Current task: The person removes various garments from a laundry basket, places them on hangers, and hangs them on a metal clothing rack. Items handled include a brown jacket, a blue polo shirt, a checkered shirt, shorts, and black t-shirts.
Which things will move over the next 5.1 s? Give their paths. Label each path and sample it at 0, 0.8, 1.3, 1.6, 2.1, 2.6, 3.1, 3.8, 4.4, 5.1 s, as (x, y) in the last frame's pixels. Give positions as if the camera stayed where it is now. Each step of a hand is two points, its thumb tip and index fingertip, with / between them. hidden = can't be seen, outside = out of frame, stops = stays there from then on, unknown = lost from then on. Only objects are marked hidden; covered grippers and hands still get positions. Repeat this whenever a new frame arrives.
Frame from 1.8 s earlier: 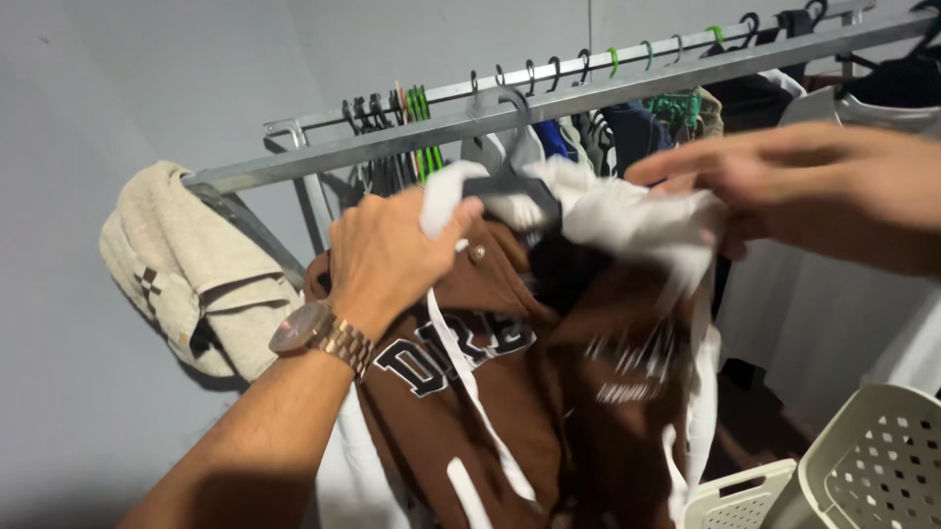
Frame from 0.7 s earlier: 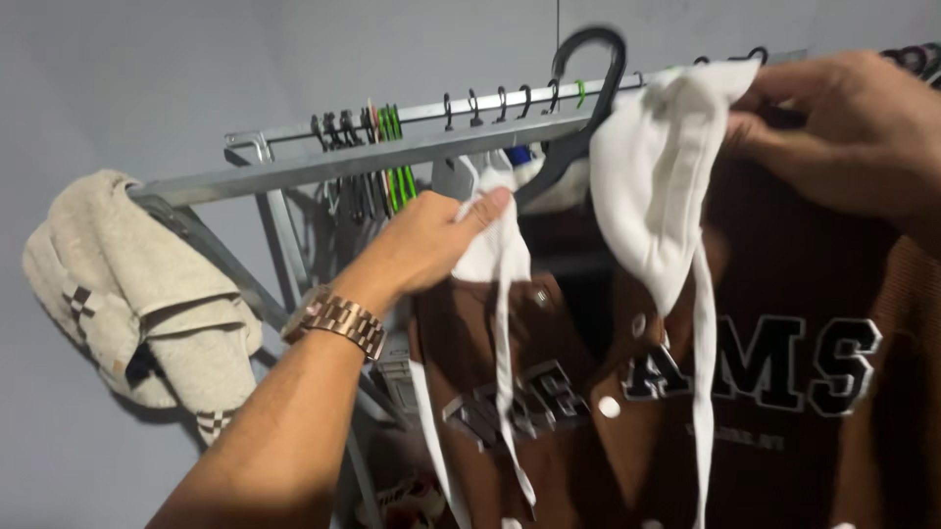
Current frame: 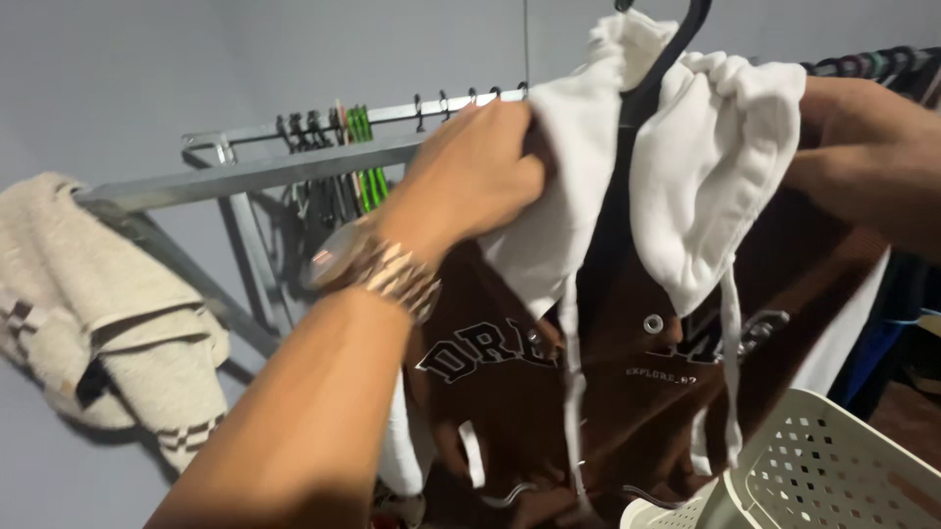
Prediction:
brown jacket with white hood: (617, 316) (606, 360) (630, 362) (657, 365) (671, 333) (744, 297) (746, 289) (721, 273) (714, 267) (686, 273)
black plastic hanger: (640, 103) (639, 130) (638, 146) (723, 148) (666, 93) (738, 108) (752, 123) (737, 126) (760, 129) (760, 129)
left hand: (512, 167)/(512, 151) (532, 183)/(550, 132) (531, 210)/(532, 108) (564, 239)/(608, 124) (603, 140)/(573, 75) (683, 122)/(687, 122) (730, 167)/(702, 139) (696, 179)/(696, 163) (715, 333)/(691, 298) (666, 394)/(617, 369)
right hand: (753, 180)/(721, 144) (736, 80)/(725, 77) (684, 111)/(673, 116) (650, 75)/(632, 78) (741, 164)/(762, 147) (805, 168)/(830, 156) (779, 174)/(811, 164) (811, 234)/(829, 236) (722, 333)/(721, 344) (710, 447)/(703, 442)

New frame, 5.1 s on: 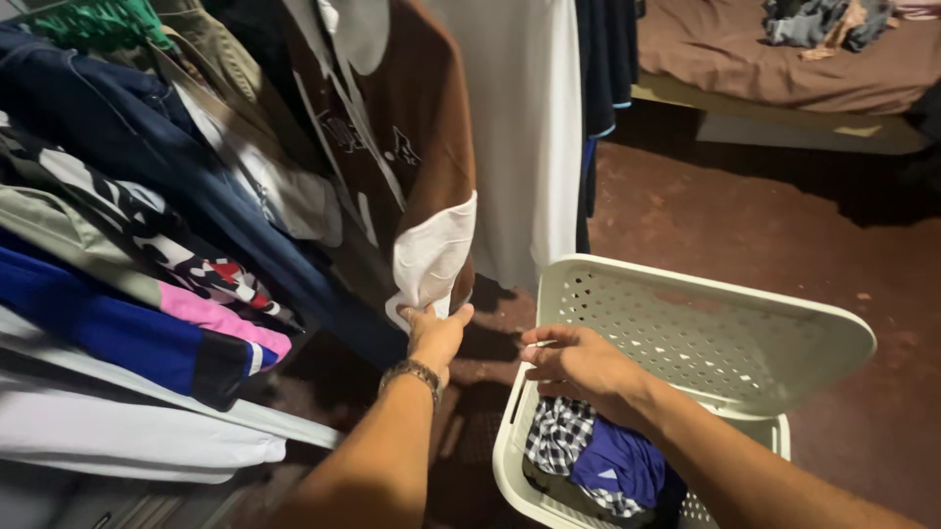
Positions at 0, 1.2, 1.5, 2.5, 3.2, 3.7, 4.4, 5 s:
brown jacket with white hood: (404, 154) hidden hidden (488, 160) stops
blue polo shirt: (620, 463) (671, 480) (685, 469) outside outside hidden hidden hidden
left hand: (466, 305)/(410, 307) (637, 497)/(617, 466) (643, 473)/(625, 457) (812, 267)/(806, 228) (340, 479)/(375, 450) unknown
right hand: (530, 357)/(521, 345) (707, 517)/(701, 514) (689, 490)/(682, 487) (656, 381)/(635, 340) (617, 397)/(576, 381) outside (238, 255)/(226, 331) unknown

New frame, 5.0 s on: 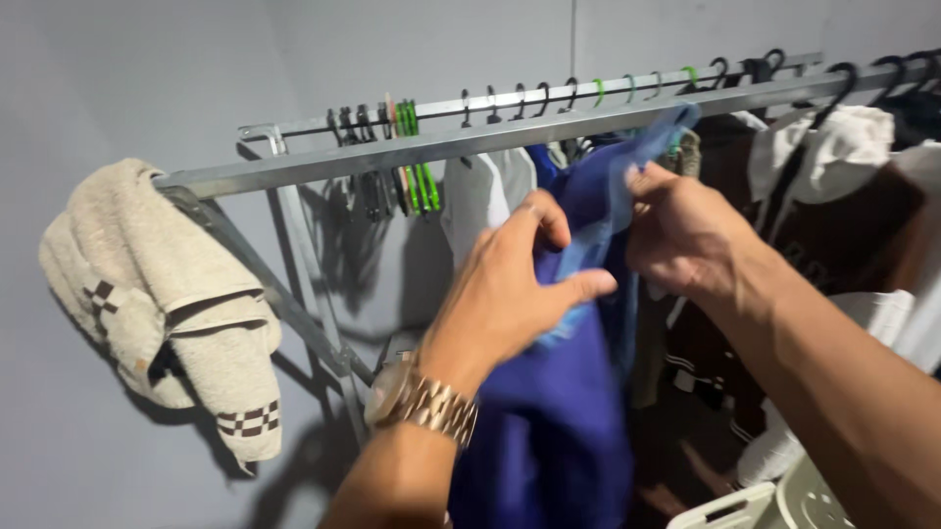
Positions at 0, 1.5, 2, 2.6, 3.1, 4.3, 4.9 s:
blue polo shirt: (566, 353) (433, 312) (421, 290) (405, 298) (429, 319) outside outside
dark grey plastic hanger: hidden hidden hidden hidden (465, 256) outside outside
left hand: (599, 281)/(554, 245) (410, 262)/(409, 274) (404, 244)/(396, 269) (390, 258)/(399, 253) (397, 246)/(377, 278) outside (800, 310)/(801, 305)
right hand: (622, 165)/(602, 167) (414, 224)/(412, 229) (397, 180)/(401, 185) (407, 186)/(415, 195) (462, 252)/(462, 255) outside outside

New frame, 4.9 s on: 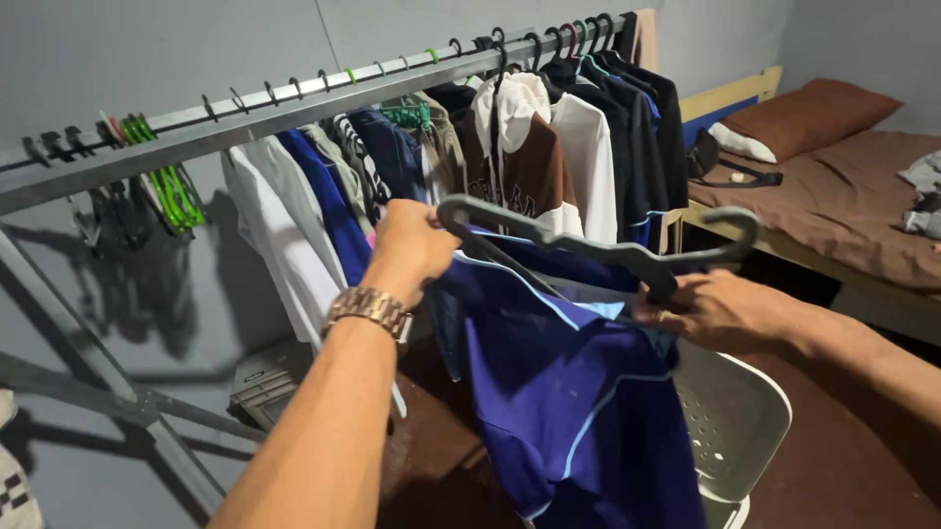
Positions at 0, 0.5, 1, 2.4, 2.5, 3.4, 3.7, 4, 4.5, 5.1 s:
blue polo shirt: (573, 389) (611, 373) (565, 378) (584, 326) (592, 323) (606, 302) (586, 282) (525, 246) (528, 245) (527, 231)
dark grey plastic hanger: (625, 264) (637, 296) (606, 225) (562, 168) (555, 143) (535, 139) (504, 134) (513, 124) (501, 119) (492, 98)
left hand: (444, 242)/(446, 237) (435, 222)/(445, 204) (511, 212)/(453, 275) (455, 166)/(464, 166) (386, 105)/(410, 116) (474, 243)/(492, 213) (442, 168)/(427, 144) (462, 152)/(452, 143) (459, 133)/(449, 137) (454, 127)/(446, 124)
right hand: (660, 319)/(643, 308) (695, 338)/(712, 331) (633, 275)/(639, 275) (661, 206)/(653, 206) (670, 195)/(682, 193) (604, 173)/(612, 150) (558, 153)/(567, 138) (550, 104)/(562, 115) (552, 136)/(559, 122) (535, 126)/(541, 97)

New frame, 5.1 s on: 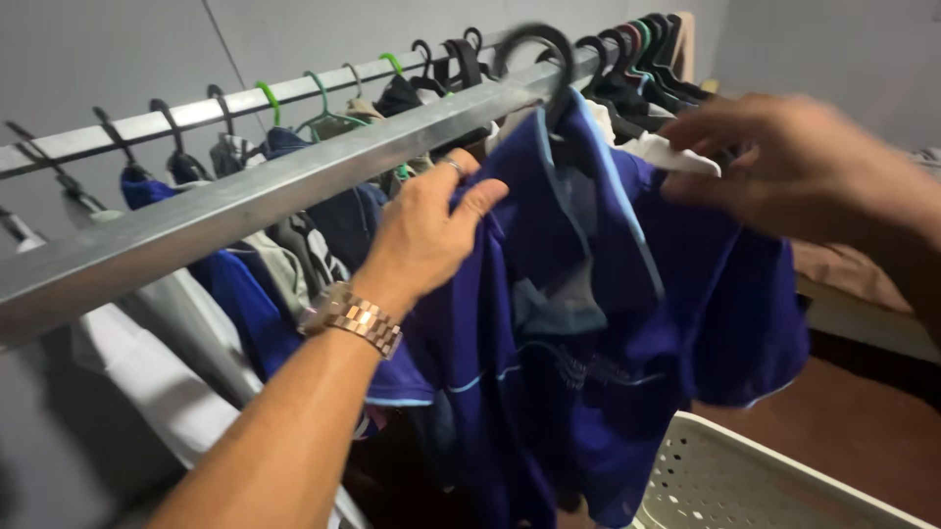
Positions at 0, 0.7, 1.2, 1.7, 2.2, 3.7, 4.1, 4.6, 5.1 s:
blue polo shirt: (581, 316) (554, 312) (507, 289) stops
dark grey plastic hanger: (566, 140) (497, 148) hidden hidden hidden hidden hidden hidden hidden
left hand: (504, 188)/(477, 179) (462, 201)/(433, 166) (577, 390)/(566, 394) outside outside unknown
right hand: (647, 187)/(643, 136) (541, 189)/(567, 175) (688, 371)/(678, 361) outside outside unknown

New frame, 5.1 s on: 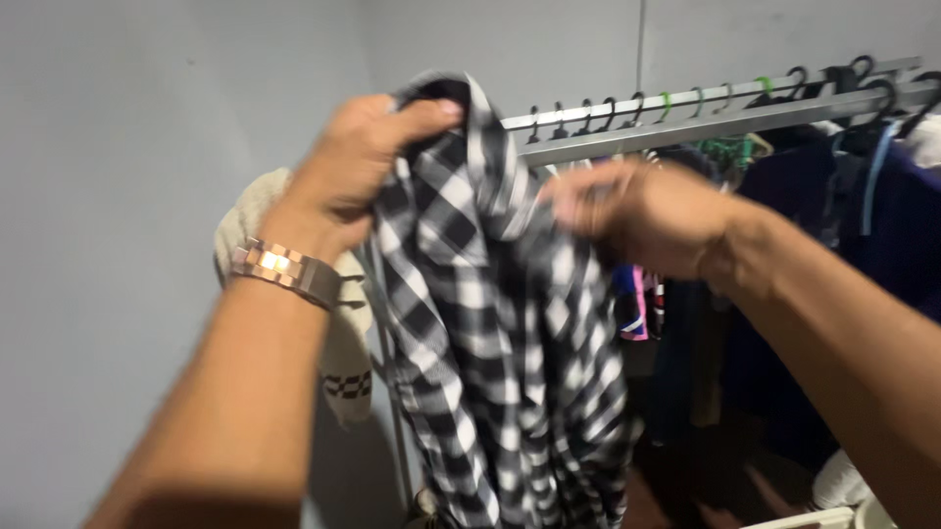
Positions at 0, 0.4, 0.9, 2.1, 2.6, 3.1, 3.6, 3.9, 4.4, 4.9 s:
black and white checkered shirt: (500, 323) (450, 328) (411, 369) (466, 293) (474, 336) (535, 456) outside outside outside outside
green plastic hanger: hidden hidden hidden (491, 168) (521, 220) (630, 368) outside outside outside outside
left hand: (459, 99)/(469, 119) (393, 231)/(354, 255) (364, 220)/(382, 223) (443, 214)/(448, 221) (437, 216)/(460, 237) (503, 260)/(528, 277) (710, 378)/(610, 326) outside/(750, 508) (792, 279)/(850, 287) (623, 244)/(605, 262)
right hand: (560, 208)/(549, 209) (584, 119)/(557, 130) (472, 240)/(473, 252) (495, 194)/(493, 200) (543, 244)/(536, 242) (627, 397)/(634, 415) (865, 271)/(851, 269) outside outside outside

